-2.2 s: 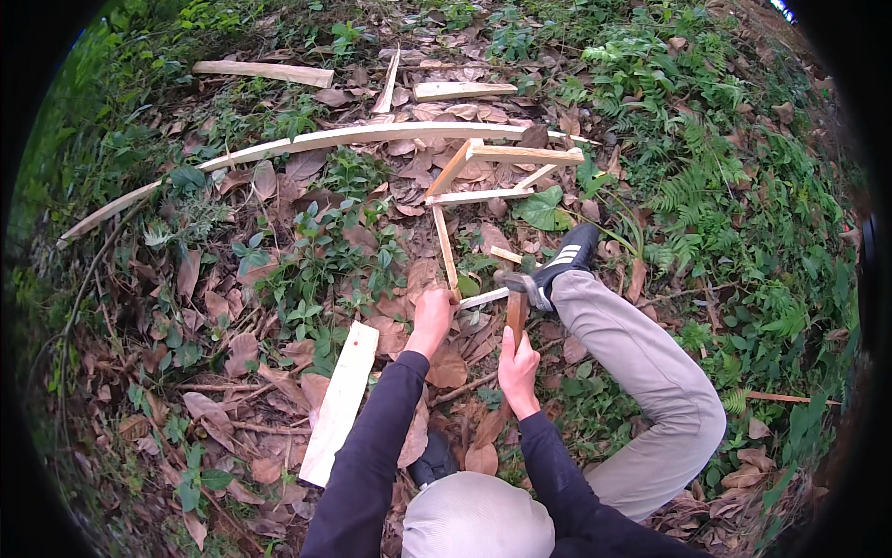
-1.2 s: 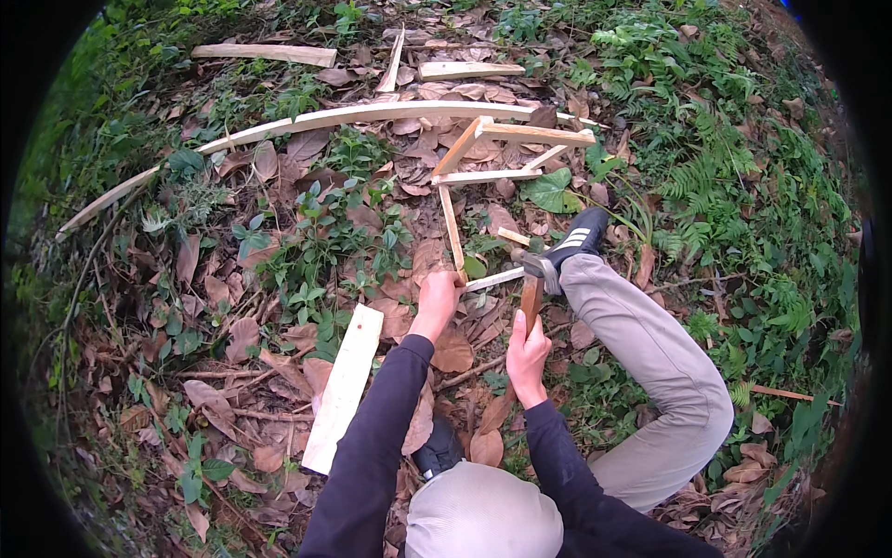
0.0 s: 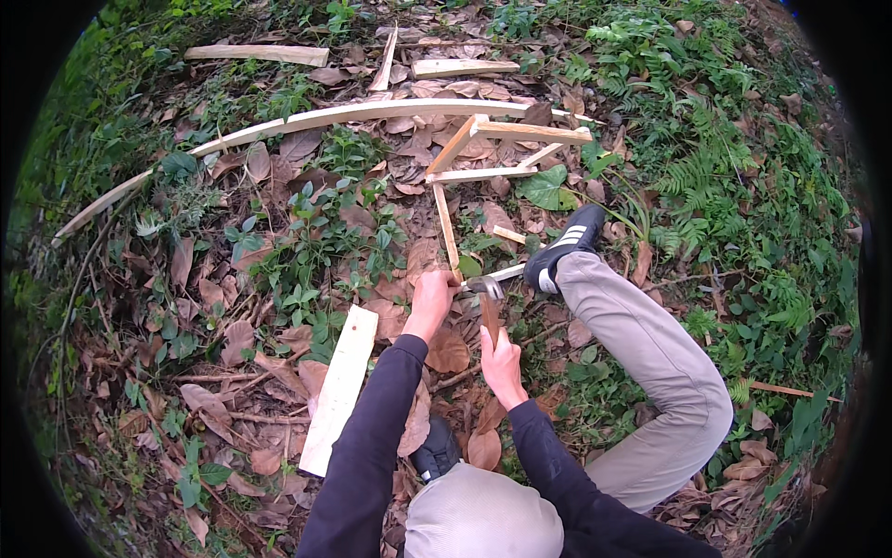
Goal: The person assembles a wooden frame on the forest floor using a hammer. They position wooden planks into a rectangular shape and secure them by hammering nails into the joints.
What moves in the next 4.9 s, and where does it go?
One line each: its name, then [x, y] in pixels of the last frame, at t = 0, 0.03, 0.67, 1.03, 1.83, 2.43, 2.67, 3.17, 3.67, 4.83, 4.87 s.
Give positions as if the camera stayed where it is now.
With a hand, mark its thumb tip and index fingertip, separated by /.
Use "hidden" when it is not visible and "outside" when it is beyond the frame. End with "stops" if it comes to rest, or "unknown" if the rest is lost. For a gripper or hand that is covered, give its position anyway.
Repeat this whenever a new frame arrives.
claw hammer with wooden handle: [489, 310] [491, 306] [490, 307] [494, 303] [511, 296] [488, 301] [493, 306] [572, 227] [591, 281] [475, 215] [480, 212]
left hand: [459, 287]/[455, 282] [459, 288]/[456, 282] [457, 288]/[455, 283] [456, 287]/[455, 281] [444, 293]/[453, 286] [446, 295]/[454, 287] [440, 294]/[453, 286] [427, 279]/[438, 270] [429, 294]/[434, 289] [366, 293]/[355, 294] [378, 287]/[366, 287]
right hand: [490, 327]/[495, 330] [487, 328]/[493, 332] [496, 321]/[499, 326] [491, 323]/[495, 331] [500, 316]/[502, 326] [486, 319]/[493, 329] [487, 323]/[495, 327] [572, 246]/[575, 256] [596, 293]/[610, 276] [503, 237]/[508, 228] [507, 238]/[511, 230]

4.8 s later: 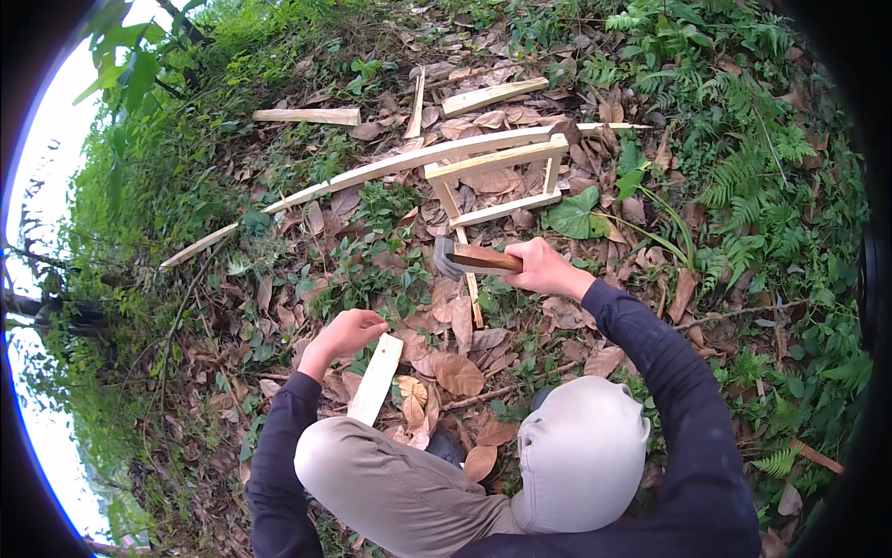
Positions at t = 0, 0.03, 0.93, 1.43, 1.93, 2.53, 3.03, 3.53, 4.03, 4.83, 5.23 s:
claw hammer with wooden handle: [481, 258] [486, 255] [526, 289] [535, 300] [536, 314] [519, 287] [515, 283] [507, 284] [502, 287] [498, 294] [504, 285]
short pale wooden strip: hidden hidden [507, 308] [511, 321] [513, 337] [544, 318] [546, 311] [544, 308] [544, 305] stops
left hand: [385, 326]/[383, 324] [392, 322]/[390, 319] [474, 289]/[475, 287] [477, 295]/[485, 312] [473, 304]/[485, 320] [486, 328]/[480, 313] [490, 327]/[487, 306] [491, 326]/[487, 307] stops
right hand: [508, 278]/[517, 267] [511, 278]/[520, 269] [511, 322]/[528, 320] [512, 328]/[529, 336] [514, 335]/[527, 346] [515, 314]/[538, 311] [516, 311]/[540, 303] [514, 311]/[537, 301] [512, 311]/[532, 299] [510, 315]/[529, 299] [511, 307]/[527, 292]

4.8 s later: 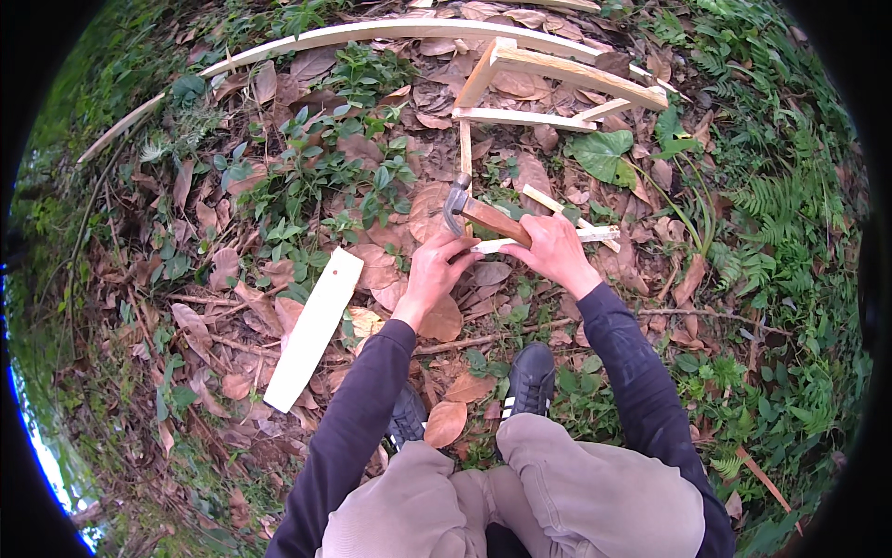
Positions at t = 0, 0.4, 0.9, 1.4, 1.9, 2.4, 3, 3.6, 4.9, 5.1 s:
claw hammer with wooden handle: [492, 219] [503, 209] [533, 276] [515, 274] [517, 275] [520, 276] [548, 276] [536, 252] [489, 214] [490, 213]
short pale wooden strip: [545, 240] [546, 237] [547, 260] [548, 231] [549, 236] [547, 224] [547, 231] [540, 248] [547, 242] [543, 267]
left hand: [478, 256]/[474, 241] [479, 253]/[475, 238] [481, 262]/[479, 247] [480, 252]/[474, 239] [480, 253]/[475, 239] [477, 250]/[473, 237] [478, 254]/[476, 239] [484, 256]/[480, 243] [491, 263]/[479, 265] [516, 273]/[512, 265]
right hand: [503, 249]/[530, 234] [509, 239]/[531, 224] [528, 294]/[540, 287] [519, 301]/[529, 297] [521, 300]/[533, 296] [520, 302]/[533, 296] [540, 292]/[551, 287] [523, 274]/[538, 265] [497, 243]/[512, 233] [493, 248]/[509, 234]

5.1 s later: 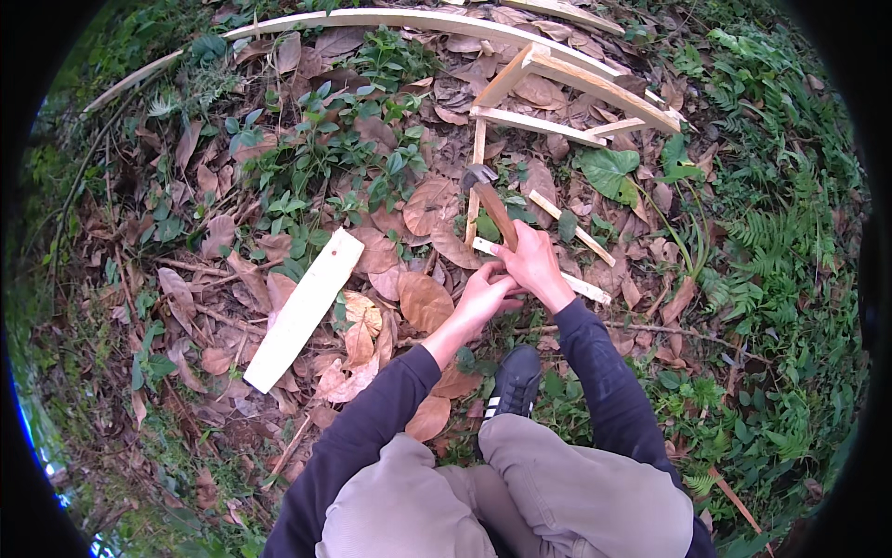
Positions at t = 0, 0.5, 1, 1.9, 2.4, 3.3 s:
claw hammer with wooden handle: [496, 212] [497, 234] [501, 236] [514, 274] [527, 261] [507, 264]
short pale wooden strip: [542, 271] [497, 308] [473, 309] [439, 291] [436, 282] [433, 279]
left hand: [516, 274]/[510, 266] [487, 289]/[491, 286] [472, 310]/[474, 325] [442, 290]/[430, 307] [440, 286]/[423, 304] [435, 280]/[414, 296]
right hand: [495, 247]/[512, 235] [480, 255]/[492, 255] [475, 258]/[485, 257] [518, 297]/[526, 298] [527, 287]/[539, 287] [514, 285]/[529, 282]

